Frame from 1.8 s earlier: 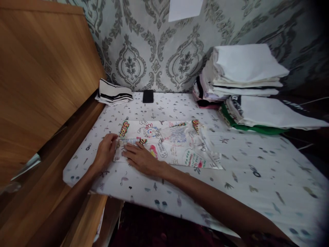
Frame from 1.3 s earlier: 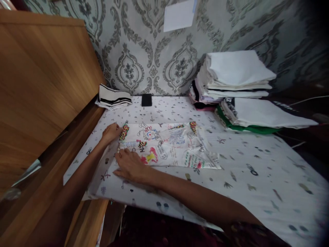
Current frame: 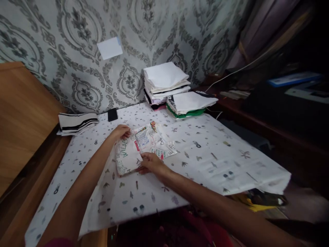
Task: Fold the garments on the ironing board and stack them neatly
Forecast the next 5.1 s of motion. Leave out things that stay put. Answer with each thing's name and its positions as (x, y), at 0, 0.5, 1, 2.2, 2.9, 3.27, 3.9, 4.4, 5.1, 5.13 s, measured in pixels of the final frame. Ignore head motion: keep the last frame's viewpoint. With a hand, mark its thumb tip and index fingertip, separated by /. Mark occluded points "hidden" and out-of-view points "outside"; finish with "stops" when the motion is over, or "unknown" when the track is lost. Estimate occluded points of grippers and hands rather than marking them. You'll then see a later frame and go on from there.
white shirt with colorful handwriting: (143, 145) (145, 145) (144, 145) (142, 148) (143, 149) (140, 147) (159, 142) (159, 139) (155, 138) (155, 138)
left hand: (133, 130)/(131, 131) (130, 130)/(131, 131) (130, 131)/(131, 132) (132, 148)/(126, 139) (126, 160)/(119, 148) (121, 151)/(119, 149) (162, 139)/(158, 129) (168, 137)/(162, 128) (157, 155)/(158, 157) (157, 155)/(158, 158)
right hand: (139, 163)/(136, 160) (138, 159)/(135, 155) (141, 160)/(136, 156) (126, 138)/(125, 134) (128, 132)/(126, 131) (138, 129)/(131, 131) (171, 122)/(152, 127) (175, 117)/(162, 118) (159, 141)/(155, 135) (159, 141)/(156, 135)

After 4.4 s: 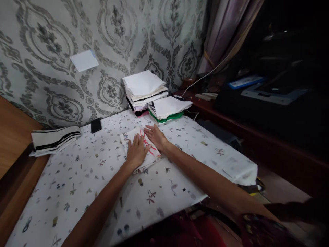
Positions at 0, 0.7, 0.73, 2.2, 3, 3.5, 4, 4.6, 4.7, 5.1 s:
white shirt with colorful handwriting: (142, 147) (137, 148) (137, 147) (135, 148) (143, 149) stops
left hand: (150, 144)/(144, 135) (139, 165)/(141, 167) (138, 165)/(140, 167) (136, 170)/(139, 168) (140, 136)/(139, 130) (128, 132)/(127, 132) (135, 129)/(136, 125) (126, 150)/(123, 149) (133, 153)/(131, 151) (136, 161)/(135, 159)
right hand: (155, 124)/(144, 125) (141, 149)/(138, 143) (142, 149)/(138, 143) (141, 165)/(143, 169) (139, 174)/(144, 170) (133, 147)/(133, 139) (132, 147)/(134, 137) (133, 138)/(133, 131) (133, 138)/(132, 131) (140, 136)/(138, 131)

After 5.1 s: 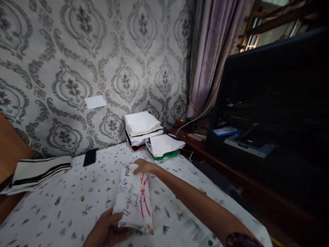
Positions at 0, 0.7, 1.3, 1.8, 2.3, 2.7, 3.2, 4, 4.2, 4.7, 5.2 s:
white shirt with colorful handwriting: (134, 197) (165, 142) (164, 142) (160, 143) (167, 142) (164, 143) stops
white sleeveless top with black stripes: (41, 169) (41, 169) (41, 169) (41, 169) (41, 169) (43, 165) (42, 165) (79, 202) (89, 205) (104, 212) outside
left hand: (126, 212)/(125, 208) (149, 141)/(147, 140) (148, 141)/(148, 141) (147, 143)/(146, 141) (98, 175)/(102, 173) (29, 179)/(37, 174) (17, 180)/(24, 178) (112, 226)/(109, 238) (105, 239)/(108, 235) (60, 225)/(61, 225) (36, 180)/(32, 183)
right hand: (133, 175)/(132, 169) (179, 135)/(178, 130) (179, 138)/(174, 133) (168, 138)/(166, 135) (153, 146)/(152, 141) (130, 194)/(124, 192) (124, 205)/(114, 200) (115, 207)/(114, 186) (121, 216)/(117, 201) (132, 214)/(131, 195) (134, 167)/(136, 166)

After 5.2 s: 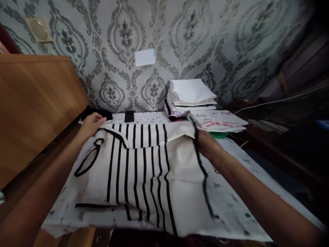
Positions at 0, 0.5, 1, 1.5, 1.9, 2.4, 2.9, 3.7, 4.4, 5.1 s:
white sleeveless top with black stripes: (144, 172) (142, 177) (140, 170) (140, 170) (139, 164) (138, 167) (139, 165) (143, 163) (143, 167) (132, 162)
left hand: (107, 119)/(103, 121) (110, 150)/(117, 144) (104, 131)/(103, 131) unknown
right hand: (184, 133)/(183, 133) (173, 152)/(165, 147) (172, 125)/(172, 128) (174, 130)/(175, 127) (185, 192)/(181, 178) (202, 200)/(192, 194) (209, 209)/(197, 205) (219, 203)/(209, 204) (216, 210)/(212, 224) unknown

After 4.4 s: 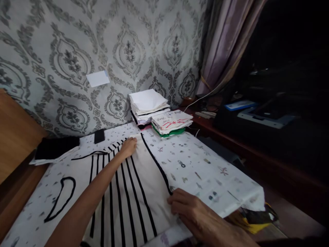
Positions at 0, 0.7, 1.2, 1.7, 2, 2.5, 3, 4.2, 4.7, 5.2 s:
white sleeveless top with black stripes: (116, 191) (110, 186) (118, 188) (117, 192) (119, 189) (117, 186) (118, 186) (117, 194) (119, 195) (120, 195)
left hand: (135, 144)/(137, 144) (131, 127)/(131, 126) (136, 145)/(136, 139) (94, 164)/(94, 158) (81, 166)/(80, 160) (89, 159)/(93, 151) (99, 152)/(101, 152) (80, 167)/(83, 163) (100, 162)/(104, 162) (77, 173)/(83, 164)

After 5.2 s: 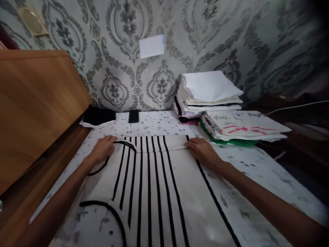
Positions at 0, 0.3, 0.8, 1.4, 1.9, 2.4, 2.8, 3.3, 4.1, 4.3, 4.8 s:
white sleeveless top with black stripes: (148, 185) (148, 185) (147, 185) (149, 187) (148, 184) (149, 186) (148, 184) (146, 185) (147, 165) (148, 163) (148, 162)
left hand: (113, 147)/(118, 140) (101, 144)/(105, 141) (105, 140)/(109, 138) (142, 149)/(142, 149) (139, 144)/(136, 135) (125, 140)/(122, 133) (111, 145)/(108, 137) (127, 240)/(139, 219) (135, 159)/(133, 161) (137, 165)/(135, 159) (136, 159)/(134, 154)
right hand: (190, 146)/(184, 146) (189, 147)/(183, 146) (188, 150)/(184, 149) (175, 143)/(173, 142) (168, 145)/(171, 136) (174, 145)/(177, 136) (175, 146)/(176, 136) (212, 231)/(202, 205) (205, 169)/(203, 168) (200, 172)/(199, 164) (205, 169)/(203, 161)

